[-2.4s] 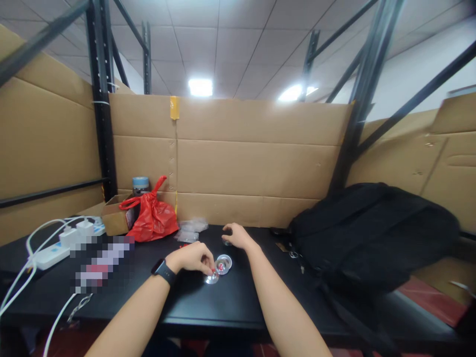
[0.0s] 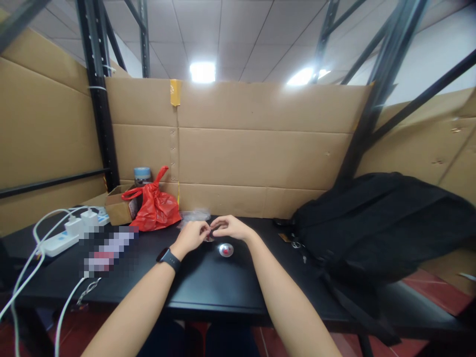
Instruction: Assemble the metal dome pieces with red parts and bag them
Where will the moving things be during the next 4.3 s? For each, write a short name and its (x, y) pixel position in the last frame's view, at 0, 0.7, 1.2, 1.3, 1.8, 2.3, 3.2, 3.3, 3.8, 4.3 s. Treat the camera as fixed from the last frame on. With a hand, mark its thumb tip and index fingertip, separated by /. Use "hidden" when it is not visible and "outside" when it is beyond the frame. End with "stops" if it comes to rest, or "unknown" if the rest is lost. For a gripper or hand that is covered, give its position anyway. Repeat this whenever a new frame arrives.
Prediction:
shiny metal dome piece: (210, 235) (207, 226) (206, 219) (208, 218) (229, 229) stops
left hand: (209, 232)/(211, 234) (207, 222)/(208, 223) (204, 223)/(205, 224) (202, 223)/(201, 225) (191, 239)/(191, 235) (229, 253)/(224, 253) (193, 234)/(191, 234) (193, 234)/(191, 235) (195, 234)/(195, 239) (199, 229)/(198, 232)
right hand: (213, 236)/(210, 229) (205, 239)/(204, 223) (205, 229)/(205, 216) (208, 224)/(208, 214) (228, 235)/(229, 227) (225, 224)/(224, 221) (224, 226)/(225, 221) (225, 229)/(227, 226) (229, 237)/(227, 227) (230, 234)/(229, 222)

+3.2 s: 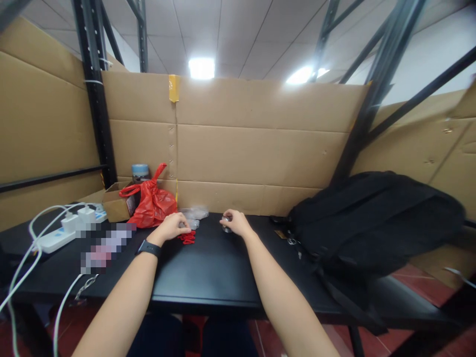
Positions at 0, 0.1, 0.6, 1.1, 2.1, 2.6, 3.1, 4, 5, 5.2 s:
shiny metal dome piece: (225, 224) (225, 226) (226, 227) (226, 226) (226, 226) (226, 226) (225, 227) (226, 227) (239, 222) (239, 223)
right hand: (221, 222)/(223, 218) (223, 226)/(224, 222) (226, 234)/(224, 224) (227, 230)/(226, 219) (226, 227)/(227, 219) (226, 228)/(226, 221) (226, 232)/(225, 225) (223, 233)/(226, 227) (237, 226)/(240, 223) (238, 228)/(240, 221)

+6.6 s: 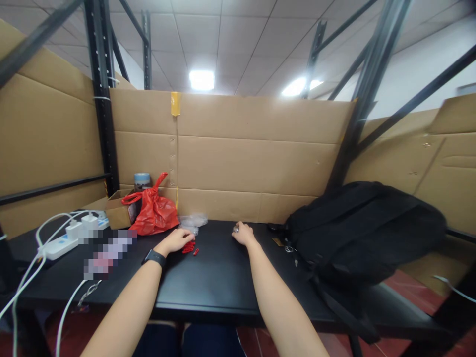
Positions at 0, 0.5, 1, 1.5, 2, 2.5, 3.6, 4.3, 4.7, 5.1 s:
shiny metal dome piece: (236, 229) (236, 228) (236, 230) (235, 230) (239, 230) (239, 230) (238, 229) (237, 228) (203, 215) (205, 221)
small red plastic part: hidden hidden hidden hidden (197, 252) (197, 252) (207, 252) (209, 230) hidden hidden
left hand: (196, 235)/(194, 242) (197, 238)/(194, 244) (197, 240)/(193, 246) (197, 240)/(193, 246) (194, 238)/(196, 241) (195, 239)/(195, 241) (207, 250)/(205, 253) (209, 230)/(208, 233) (201, 225)/(203, 226) (201, 228)/(205, 230)
right hand: (234, 234)/(237, 226) (234, 233)/(236, 225) (234, 235)/(236, 226) (233, 235)/(236, 227) (215, 247)/(210, 242) (206, 258)/(200, 249) (238, 232)/(237, 226) (236, 228)/(235, 226) (204, 225)/(205, 217) (208, 235)/(206, 224)

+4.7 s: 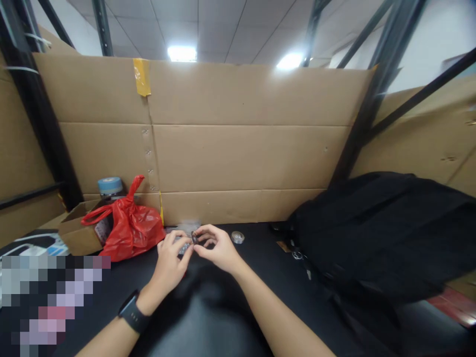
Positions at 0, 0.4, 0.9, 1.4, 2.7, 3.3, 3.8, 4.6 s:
shiny metal dome piece: (193, 239) (197, 245) (200, 254) (199, 250) (215, 281) stops
shiny metal dome piece: (237, 237) (237, 237) (237, 237) (237, 237) (237, 237) (237, 237) (237, 237) (213, 247)
left hand: (192, 246)/(194, 246) (193, 251)/(198, 251) (189, 260)/(196, 258) (194, 254)/(199, 255) (185, 272)/(187, 268) (186, 274)/(187, 269) (182, 270)/(184, 266) (195, 256)/(197, 254)
right hand: (195, 249)/(196, 235) (201, 261)/(198, 247) (202, 270)/(201, 254) (202, 263)/(199, 249) (213, 256)/(215, 259) (237, 239)/(238, 235) (237, 236)/(240, 230) (215, 259)/(212, 242)

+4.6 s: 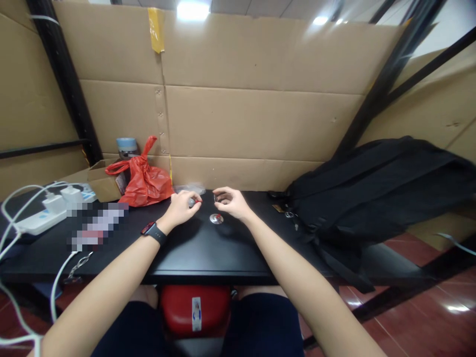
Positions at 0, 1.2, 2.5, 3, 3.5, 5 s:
shiny metal dome piece: (215, 196) (205, 199) (205, 198) (206, 201) (207, 205) (212, 200)
left hand: (199, 203)/(201, 203) (202, 200)/(204, 201) (201, 199)/(204, 201) (205, 208)/(208, 194) (205, 210)/(207, 210) (181, 206)/(183, 206)
right hand: (216, 205)/(214, 194) (205, 208)/(206, 196) (206, 201)/(206, 202) (208, 201)/(208, 204) (208, 205)/(208, 207) (211, 207)/(209, 196)

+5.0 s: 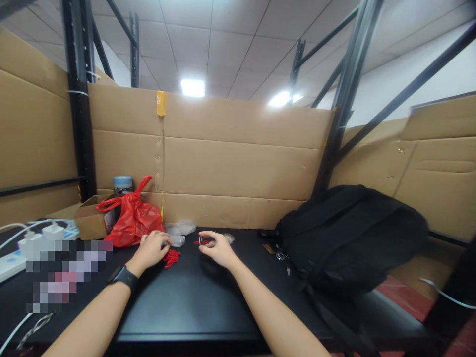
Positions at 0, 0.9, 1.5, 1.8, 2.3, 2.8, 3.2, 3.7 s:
shiny metal dome piece: (202, 240) (216, 231) (223, 250) (220, 251) (207, 249) stops
small clear plastic bag: (176, 240) (191, 230) (205, 250) stops
small red plastic part: (197, 243) (214, 231) (224, 250) hidden hidden hidden hidden hidden
left hand: (169, 246)/(172, 246) (191, 233)/(194, 226) (207, 274)/(211, 263) (207, 277)/(213, 266) (206, 278)/(212, 269) (199, 265)/(202, 252) (197, 259)/(196, 259) (194, 246)/(196, 246)
right hand: (200, 248)/(199, 236) (213, 236)/(212, 223) (224, 264)/(217, 251) (218, 265)/(214, 253) (210, 252)/(206, 245) (211, 261)/(208, 257) (212, 253)/(211, 253) (210, 247)/(214, 254)

